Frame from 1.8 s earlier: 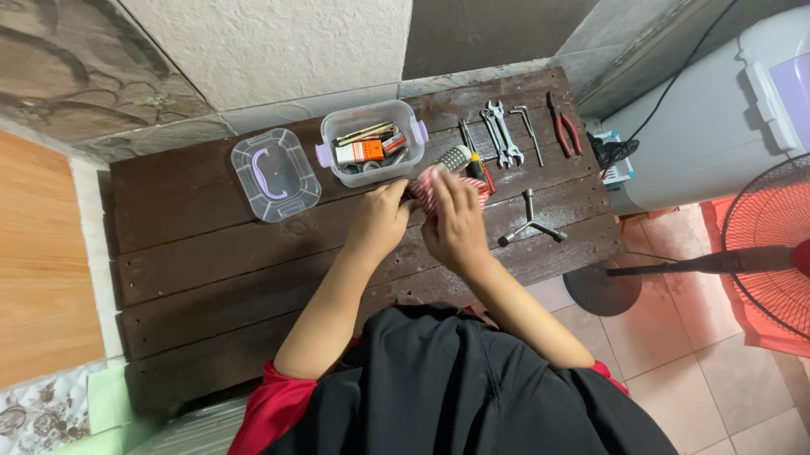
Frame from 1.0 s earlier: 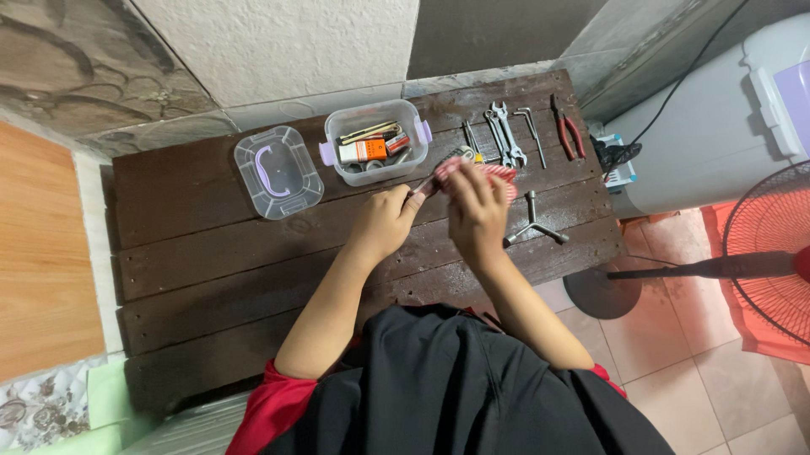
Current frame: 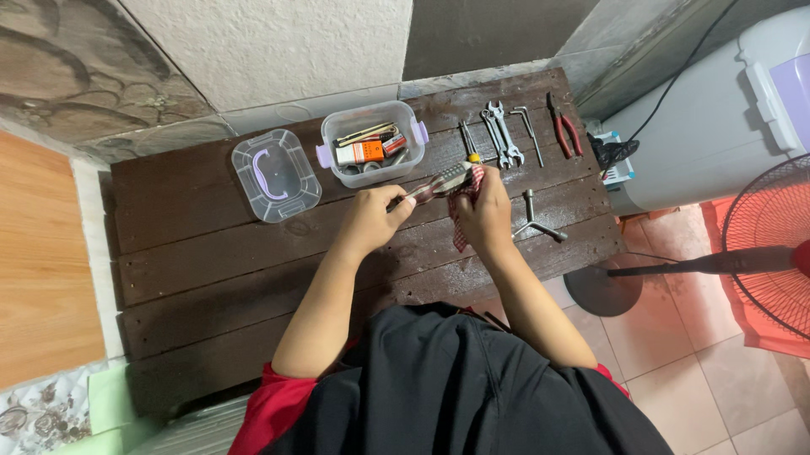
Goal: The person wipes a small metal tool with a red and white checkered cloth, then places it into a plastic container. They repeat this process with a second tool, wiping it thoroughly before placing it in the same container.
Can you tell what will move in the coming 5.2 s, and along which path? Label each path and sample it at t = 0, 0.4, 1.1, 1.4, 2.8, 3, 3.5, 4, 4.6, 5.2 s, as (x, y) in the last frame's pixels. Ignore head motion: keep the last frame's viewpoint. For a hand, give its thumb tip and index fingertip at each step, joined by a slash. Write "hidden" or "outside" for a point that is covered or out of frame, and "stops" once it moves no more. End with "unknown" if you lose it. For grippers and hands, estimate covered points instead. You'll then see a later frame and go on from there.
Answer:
screwdriver with dotted grey handle: (425, 192) (440, 170) (430, 183) (443, 169) (428, 186) (431, 170) (440, 173) (429, 190) (428, 176) (434, 203)
red and white checkered cloth: (468, 198) (459, 192) (475, 171) (457, 188) (483, 169) (453, 190) (469, 186) (465, 183) (453, 187) (473, 208)
left hand: (414, 201)/(408, 199) (420, 188)/(415, 200) (424, 193)/(411, 211) (422, 192)/(412, 202) (415, 188)/(417, 201) (408, 183)/(416, 184) (424, 192)/(422, 198) (414, 187)/(419, 209) (414, 188)/(412, 206) (422, 210)/(410, 225)
right hand: (463, 190)/(477, 165) (435, 212)/(430, 180) (454, 189)/(459, 164) (435, 214)/(431, 187) (464, 189)/(457, 155) (429, 219)/(416, 190) (442, 212)/(431, 185) (448, 200)/(454, 168) (429, 212)/(425, 186) (488, 201)/(473, 160)

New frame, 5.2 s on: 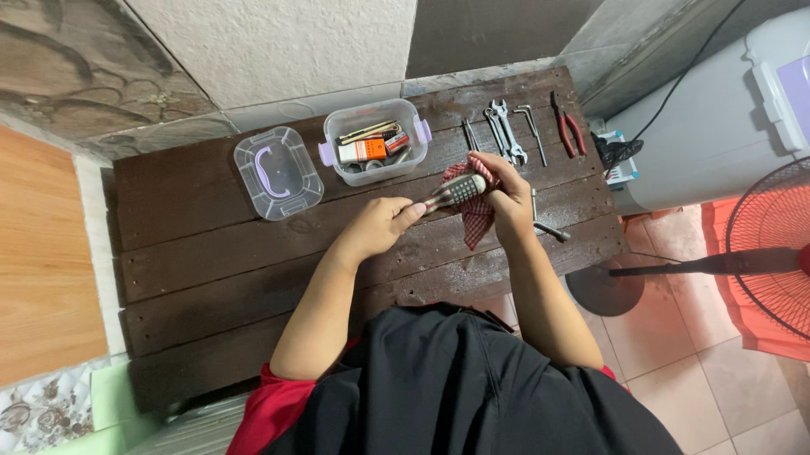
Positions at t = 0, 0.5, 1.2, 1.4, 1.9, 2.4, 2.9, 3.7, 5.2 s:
screwdriver with dotted grey handle: (435, 201) (433, 194) (432, 185) (433, 190) (416, 205) (422, 189) (428, 177) (388, 153) (429, 168)
red and white checkered cloth: (475, 206) (475, 206) (436, 220) (440, 233) (438, 235) (526, 178) (447, 209) (426, 203) (443, 214)
left hand: (423, 207)/(411, 223) (425, 200)/(420, 211) (426, 218)/(415, 202) (423, 232)/(418, 212) (405, 220)/(418, 174) (413, 205)/(391, 191) (441, 210)/(412, 212) (400, 193)/(382, 187) (431, 208)/(422, 195)
right hand: (489, 199)/(474, 158) (471, 185)/(483, 154) (426, 204)/(445, 166) (427, 204)/(436, 176) (431, 231)/(424, 197) (501, 196)/(504, 153) (445, 212)/(457, 174) (465, 199)/(470, 195) (449, 207)/(451, 195)

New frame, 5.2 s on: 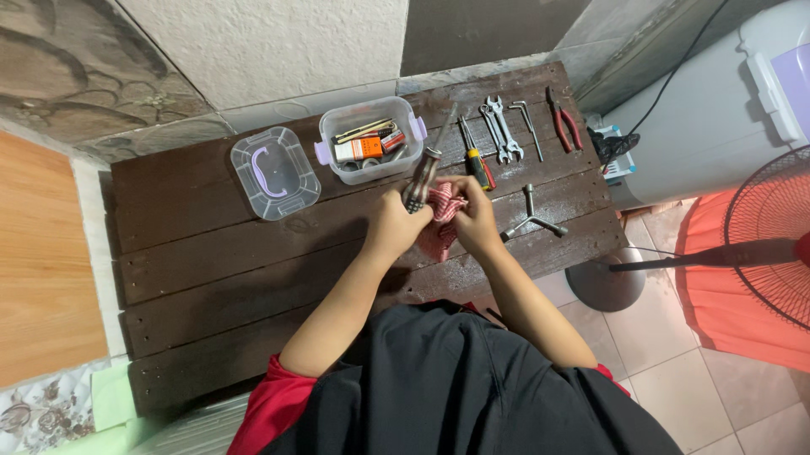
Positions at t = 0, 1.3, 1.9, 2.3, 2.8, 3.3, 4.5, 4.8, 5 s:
screwdriver with dotted grey handle: (427, 168) (437, 177) (428, 183) (433, 157) (424, 181) (439, 180) (442, 185) (434, 188) (442, 190)
red and white checkered cloth: (442, 214) (439, 212) (445, 200) (412, 225) (452, 182) (449, 206) (456, 200) (442, 214) (447, 177)
left hand: (429, 208)/(419, 195) (420, 187)/(423, 175) (416, 185)/(414, 173) (389, 174)/(412, 168) (425, 185)/(427, 166) (419, 183)/(428, 174) (429, 202)/(427, 190) (420, 195)/(428, 190) (423, 195)/(432, 195)
right hand: (447, 206)/(449, 194) (453, 191)/(469, 170) (463, 172)/(468, 154) (416, 216)/(407, 193) (442, 192)/(438, 173) (472, 184)/(467, 148) (491, 176)/(486, 149) (471, 184)/(465, 167) (488, 175)/(490, 155)

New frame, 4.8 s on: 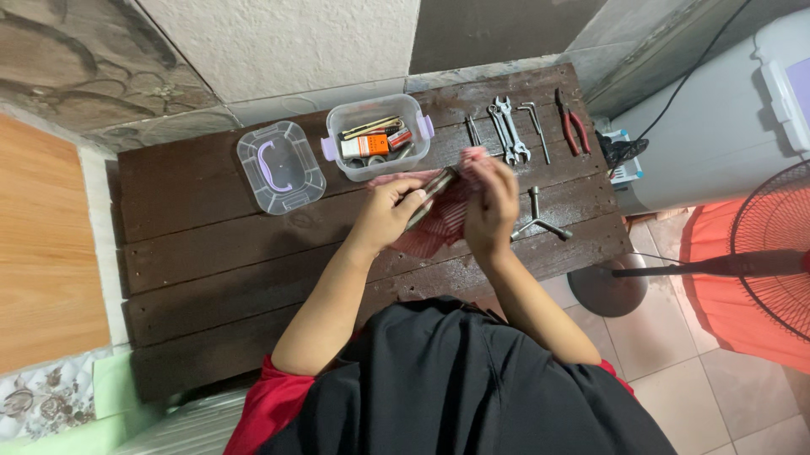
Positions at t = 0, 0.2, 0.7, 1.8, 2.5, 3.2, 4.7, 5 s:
screwdriver with dotted grey handle: (439, 185) (447, 187) (448, 190) (445, 195) (442, 197) (429, 188) (424, 207) (423, 185)
red and white checkered cloth: (447, 211) (453, 175) (458, 166) (461, 182) (427, 167) (429, 228) (441, 195) (476, 170)
left hand: (426, 192)/(433, 187) (428, 192)/(437, 192) (438, 199)/(441, 193) (435, 205)/(443, 184) (442, 210)/(436, 191) (410, 178)/(385, 155) (417, 215)/(416, 194) (420, 201)/(400, 193)
right hand: (477, 182)/(472, 165) (494, 174)/(497, 153) (491, 178)/(500, 158) (494, 179)/(501, 157) (460, 185)/(460, 163) (433, 220)/(450, 185) (434, 229)/(435, 184) (473, 183)/(473, 146)

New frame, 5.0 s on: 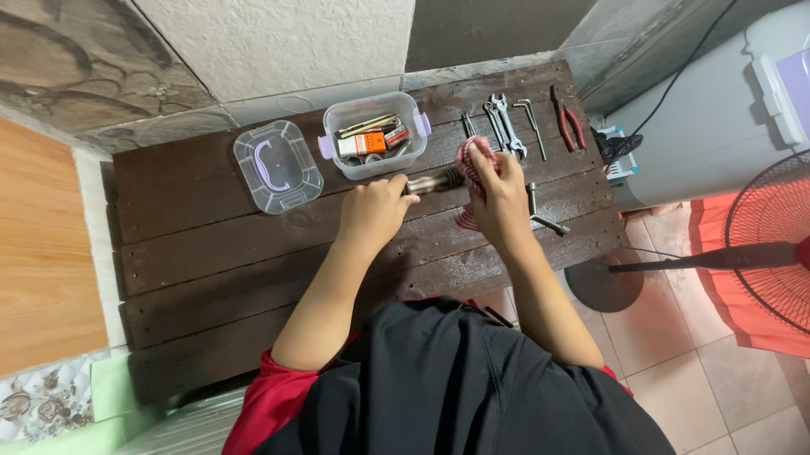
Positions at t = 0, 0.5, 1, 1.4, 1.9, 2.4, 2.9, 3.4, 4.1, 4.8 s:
screwdriver with dotted grey handle: (420, 185) (425, 174) (424, 176) (417, 186) (414, 183) (413, 186) (420, 183) (412, 185) (416, 191) (404, 183)
red and white checkered cloth: (473, 168) (484, 162) (471, 162) (451, 177) (447, 176) (463, 173) (455, 184) (460, 176) (466, 203) (456, 206)
left hand: (417, 200)/(397, 192) (418, 196)/(405, 176) (415, 187)/(402, 188) (402, 186)/(399, 200) (396, 179)/(394, 199) (392, 182)/(396, 214) (410, 186)/(401, 193) (397, 179)/(397, 195) (426, 204)/(420, 171) (416, 192)/(406, 171)
right hand: (470, 181)/(470, 144) (485, 186)/(481, 150) (475, 183)/(469, 152) (447, 186)/(443, 170) (450, 189)/(448, 169) (465, 175)/(474, 152) (454, 191)/(472, 165) (456, 178)/(464, 155) (469, 183)/(468, 155) (464, 182)/(459, 152)

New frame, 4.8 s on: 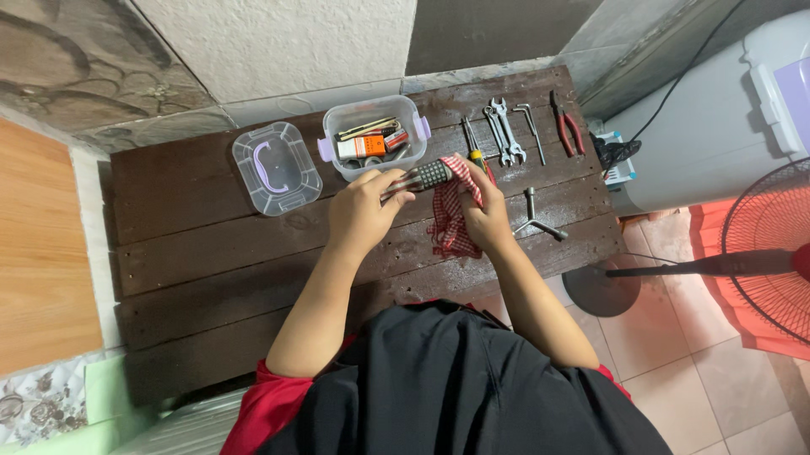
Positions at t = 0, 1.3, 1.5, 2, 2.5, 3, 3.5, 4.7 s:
screwdriver with dotted grey handle: (402, 186) (413, 203) (427, 199) (422, 196) (421, 192) (421, 188) (419, 184) (412, 189)
red and white checkered cloth: (454, 209) (439, 194) (458, 186) (450, 186) (453, 196) (448, 187) (432, 197) (443, 229)
left hand: (415, 194)/(405, 173) (412, 212)/(409, 202) (425, 218)/(420, 199) (415, 213)/(419, 181) (421, 205)/(417, 184) (412, 188)/(417, 188) (419, 188)/(420, 190) (418, 193)/(366, 143)
right hand: (463, 185)/(457, 154) (412, 244)/(422, 198) (458, 189)/(451, 161) (450, 184)/(447, 176) (463, 183)/(457, 173) (456, 189)/(450, 176) (438, 204)/(436, 192) (440, 230)/(437, 204)

